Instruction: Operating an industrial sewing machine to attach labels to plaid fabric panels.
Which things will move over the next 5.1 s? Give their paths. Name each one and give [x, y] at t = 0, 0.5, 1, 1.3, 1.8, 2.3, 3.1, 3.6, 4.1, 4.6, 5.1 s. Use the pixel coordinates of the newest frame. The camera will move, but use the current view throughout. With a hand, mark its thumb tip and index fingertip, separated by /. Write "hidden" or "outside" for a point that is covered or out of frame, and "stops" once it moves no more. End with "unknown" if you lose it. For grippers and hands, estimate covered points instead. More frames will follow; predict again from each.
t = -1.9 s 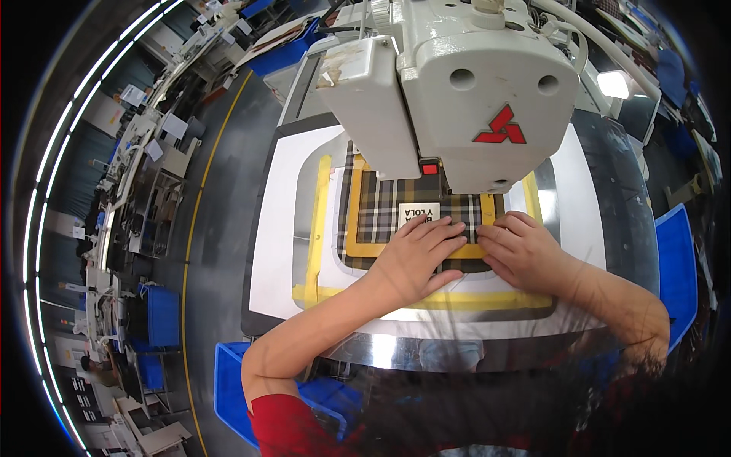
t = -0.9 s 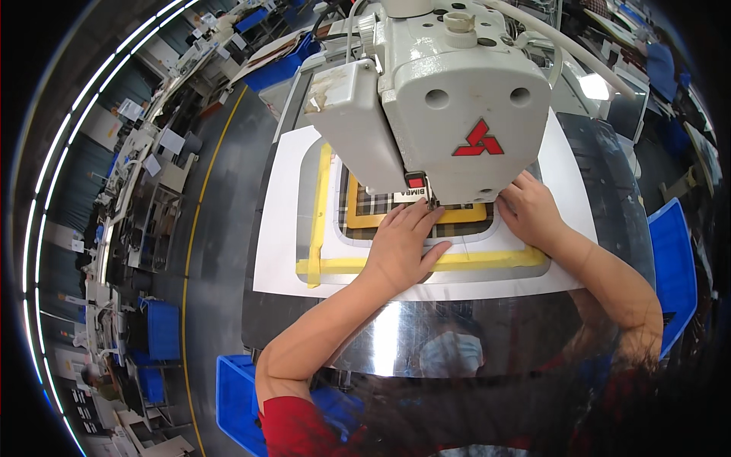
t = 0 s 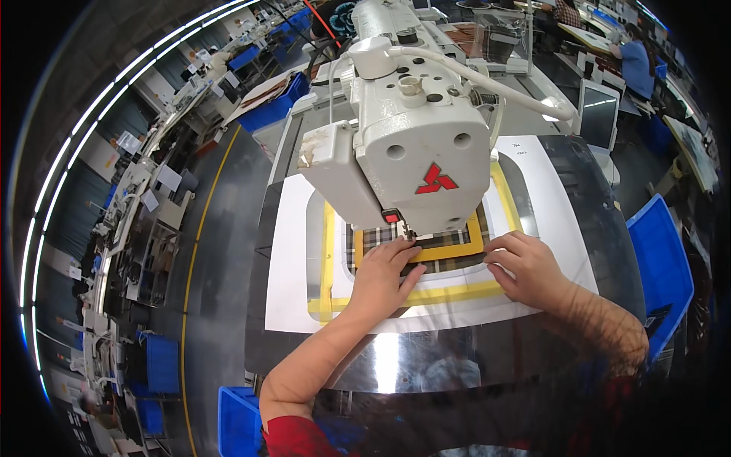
plaid fabric panel with labelled pocket: [425, 240] [408, 223] [408, 223] [407, 213] [407, 210] [403, 212] [408, 206] [403, 201] [393, 206] stops
left hand: [419, 269]/[416, 249] [331, 262]/[333, 248] [319, 261]/[322, 247] [302, 246]/[306, 235] [272, 234]/[258, 204] [273, 229]/[243, 202] [267, 234]/[236, 205] [260, 226]/[231, 199] [264, 222]/[240, 191] [297, 289]/[298, 269] [294, 292]/[298, 279]
right hand: [494, 268]/[493, 263] [444, 279]/[440, 272] [428, 281]/[424, 274] [390, 259]/[385, 244] [392, 262]/[386, 243] [377, 264]/[372, 242] [373, 258]/[366, 237] [366, 257]/[359, 237] [366, 256]/[357, 235] [475, 252]/[482, 241] [472, 242]/[477, 235]

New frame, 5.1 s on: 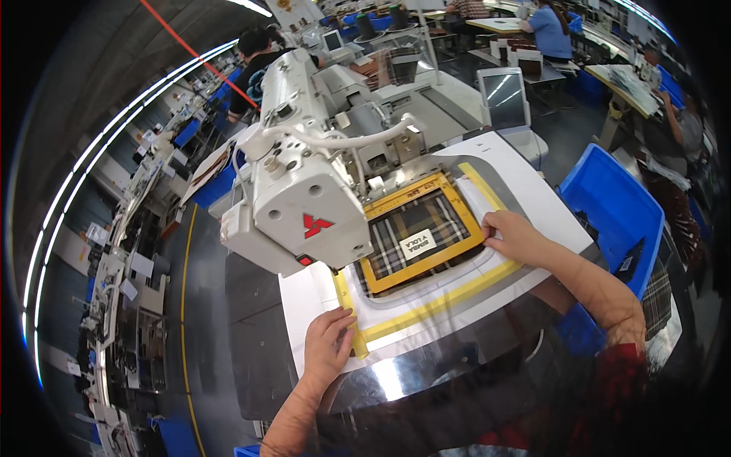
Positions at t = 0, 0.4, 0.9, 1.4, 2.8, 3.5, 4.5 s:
plaid fabric panel with labelled pocket: [418, 236] [446, 292] [382, 370] [372, 414] [260, 454] hidden hidden
left hand: [351, 333]/[353, 320] [435, 358]/[450, 329] [393, 382]/[386, 362] outside/[348, 449] outside [252, 415]/[251, 412] [328, 319]/[321, 319]
right hand: [486, 241]/[488, 235] [482, 384]/[481, 377] [577, 208]/[576, 209] [551, 218]/[554, 218] [468, 204]/[465, 190] [586, 221]/[588, 222] [509, 164]/[510, 163]

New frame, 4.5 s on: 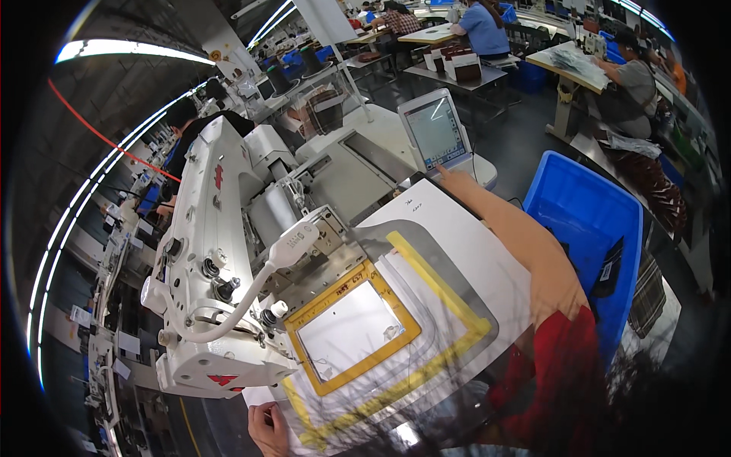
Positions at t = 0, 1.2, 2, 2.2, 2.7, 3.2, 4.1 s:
bunch of white backing strips: hidden [619, 327] [604, 316] [419, 436] [398, 421] [402, 431] [402, 431]
single white backing strip: hidden hidden hidden hidden hidden [377, 414] [362, 353]
left hand: [276, 407]/[270, 407] [289, 423]/[280, 419] [338, 434]/[338, 423] [414, 444]/[413, 411] [384, 432]/[376, 427] [368, 424]/[359, 420] [369, 401]/[351, 380]
right hand: [447, 190]/[448, 188] [626, 325]/[628, 323] [594, 315]/[587, 299] [443, 419]/[408, 410] [429, 426]/[405, 399] [384, 414]/[385, 406] [351, 356]/[362, 339]

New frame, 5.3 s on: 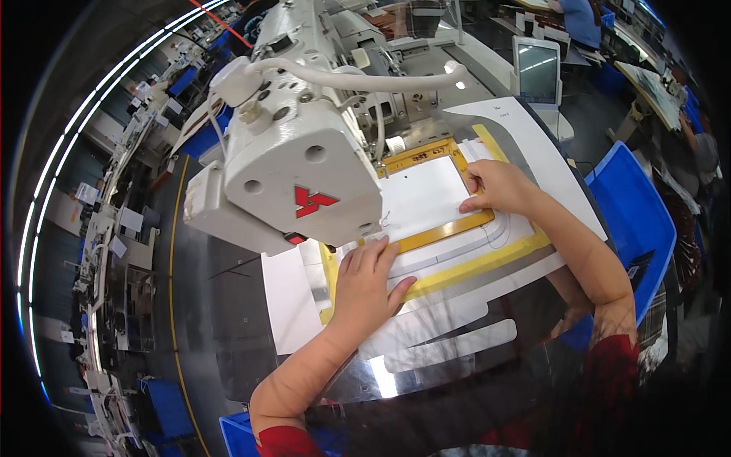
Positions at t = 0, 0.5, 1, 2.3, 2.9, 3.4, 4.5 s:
single white backing strip: [428, 215] [404, 221] [425, 210] stops
plain plaid fabric panel: hidden hidden hidden [268, 362] [296, 325] [312, 311] [357, 291]
left hand: [405, 278]/[394, 245] [427, 302]/[424, 292] [247, 397]/[248, 388] [271, 329]/[269, 325] [293, 267]/[292, 257] [310, 237]/[303, 217] [301, 288]/[291, 264]
right hand: [463, 209]/[483, 192] [435, 224]/[431, 214] [429, 167]/[423, 160] [437, 350]/[405, 332] [354, 302]/[333, 298] [373, 299]/[350, 292] [439, 273]/[419, 260]

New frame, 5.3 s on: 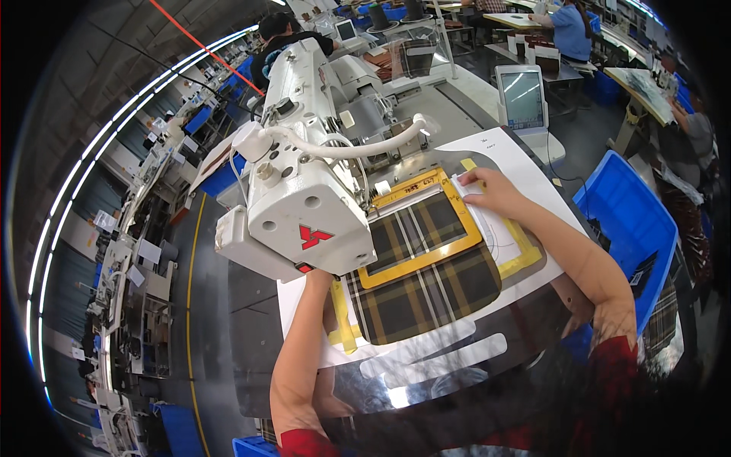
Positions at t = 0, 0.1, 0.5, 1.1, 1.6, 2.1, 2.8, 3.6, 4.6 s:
plain plaid fabric panel: [423, 265] [423, 266] [419, 240] [414, 236] stops
small plaid pocket piece with label: hidden hidden hidden hidden hidden hidden [592, 244] [614, 214] [414, 230]
left hand: [341, 231]/[335, 219] [341, 231]/[334, 219] [340, 240]/[334, 228] [372, 322]/[369, 306] [390, 330]/[385, 305] [387, 331]/[385, 308] [405, 369]/[418, 350] [480, 342]/[511, 310] [332, 272]/[332, 266]
right hand: [469, 196]/[466, 188] [458, 192]/[458, 185] [445, 167]/[448, 163] [486, 279]/[487, 270] [480, 283]/[481, 268] [476, 286]/[483, 271] [606, 265]/[610, 268] [630, 234]/[630, 226] [431, 193]/[431, 192]

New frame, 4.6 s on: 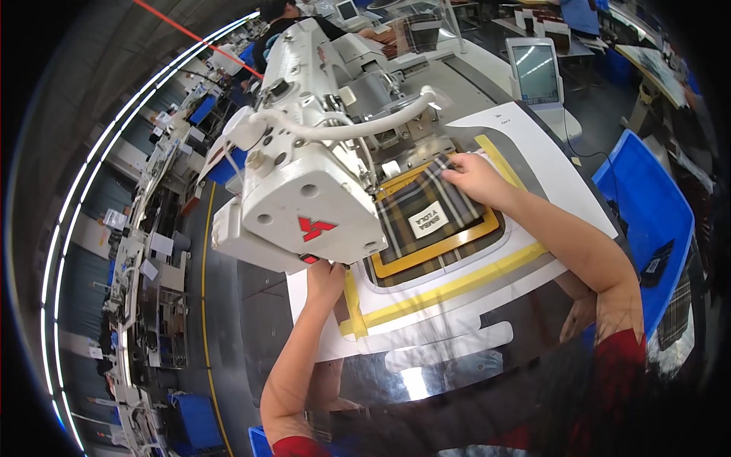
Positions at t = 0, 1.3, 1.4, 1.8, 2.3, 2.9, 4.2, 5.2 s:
left hand: [342, 258]/[342, 251] [375, 245]/[375, 228] [376, 241]/[377, 225] [375, 242]/[377, 225] [374, 241]/[379, 219] [369, 235]/[375, 214] [379, 255]/[378, 239] [405, 256]/[405, 230]
right hand: [443, 171]/[444, 171] [411, 272]/[398, 262] [412, 271]/[398, 262] [411, 270]/[400, 262] [410, 267]/[402, 258] [412, 270]/[400, 260] [464, 198]/[456, 180] [467, 198]/[458, 182]

